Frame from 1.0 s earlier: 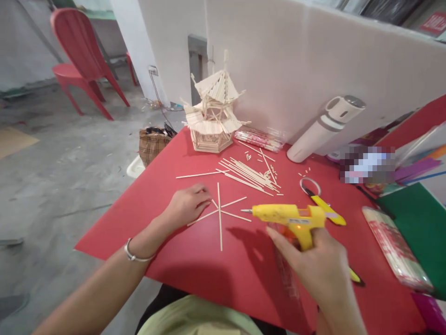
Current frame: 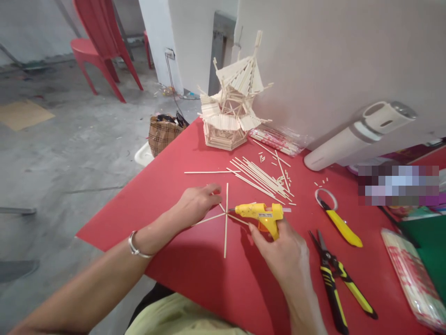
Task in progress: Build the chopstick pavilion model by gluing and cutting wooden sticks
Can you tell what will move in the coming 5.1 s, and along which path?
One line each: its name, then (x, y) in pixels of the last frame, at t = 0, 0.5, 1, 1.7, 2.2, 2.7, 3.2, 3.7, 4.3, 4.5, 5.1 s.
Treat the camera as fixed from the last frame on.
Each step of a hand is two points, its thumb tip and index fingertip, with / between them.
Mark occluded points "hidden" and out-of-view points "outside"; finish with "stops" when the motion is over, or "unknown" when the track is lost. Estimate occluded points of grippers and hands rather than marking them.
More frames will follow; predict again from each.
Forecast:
yellow hot glue gun: (263, 215) (266, 215) (271, 215) (272, 217) (272, 216) (273, 216) (273, 216) (300, 217) (295, 221) stops
left hand: (213, 198)/(216, 203) (217, 201)/(217, 206) (218, 203)/(220, 208) (219, 205)/(220, 209) (219, 206)/(220, 209) (219, 206)/(220, 209) (218, 204)/(220, 207) (218, 201)/(220, 206) (218, 198)/(218, 204) stops
right hand: (254, 224)/(269, 223) (260, 226)/(272, 227) (264, 228)/(274, 230) (267, 231)/(274, 231) (269, 233)/(275, 229) (270, 234)/(275, 230) (266, 231)/(276, 232) (296, 227)/(302, 238) (260, 233)/(260, 230) (228, 233)/(232, 236) (229, 231)/(229, 237)

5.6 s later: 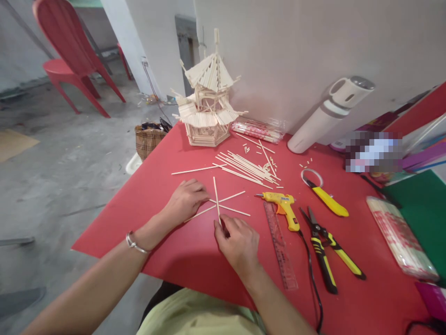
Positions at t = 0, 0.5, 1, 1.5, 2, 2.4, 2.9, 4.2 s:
clear plastic ruler: (280, 245) (280, 245) (280, 245) (278, 239) (241, 218) (227, 212) stops
right hand: (220, 221)/(220, 218) (220, 221)/(220, 217) (218, 222)/(219, 218) (281, 257)/(289, 251) (244, 238)/(242, 243) (228, 224)/(228, 223) stops

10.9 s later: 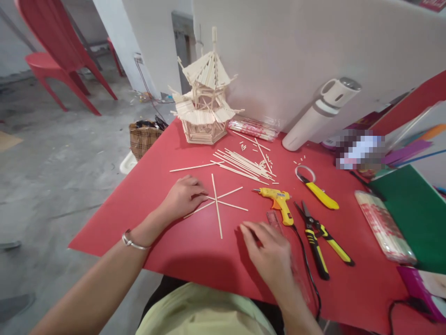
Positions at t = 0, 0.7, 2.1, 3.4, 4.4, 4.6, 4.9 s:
short wooden stick: (199, 209) (209, 204) stops
left hand: (209, 195)/(208, 196) (208, 203)/(204, 207) stops
right hand: (250, 229)/(246, 227) (229, 212)/(225, 214) (219, 219)/(223, 217) stops

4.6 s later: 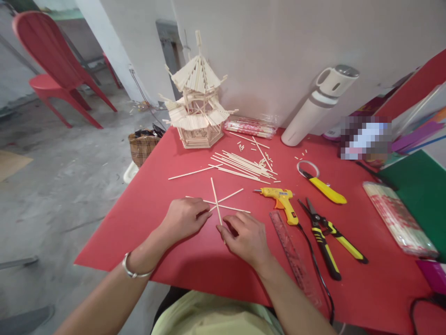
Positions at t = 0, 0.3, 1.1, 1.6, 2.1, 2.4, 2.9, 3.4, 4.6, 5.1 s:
yellow hot glue gun: (281, 198) (281, 198) (281, 197) (306, 214) (257, 209) stops
left hand: (209, 211)/(206, 214) (209, 211)/(205, 215) (200, 212)/(200, 217) (203, 210)/(202, 218) (199, 211)/(200, 219) (204, 209)/(207, 210) (207, 211)/(207, 213) stops
right hand: (220, 225)/(223, 222) (219, 226)/(224, 222) (286, 211)/(289, 207) (303, 233)/(307, 234) (249, 221)/(263, 217) (252, 218)/(264, 220) (256, 218)/(264, 219) (258, 218)/(263, 217) stops

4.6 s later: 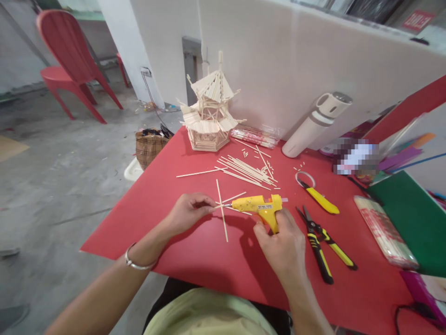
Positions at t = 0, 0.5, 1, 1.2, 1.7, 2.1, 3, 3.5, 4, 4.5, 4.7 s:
yellow hot glue gun: (262, 207) (262, 207) (263, 208) (286, 208) stops
right hand: (263, 220)/(267, 220) (264, 219)/(267, 220) (263, 221)/(269, 220) (279, 218)/(287, 219) (283, 212)/(294, 215) (243, 222)/(242, 220) (224, 223)/(226, 227) stops

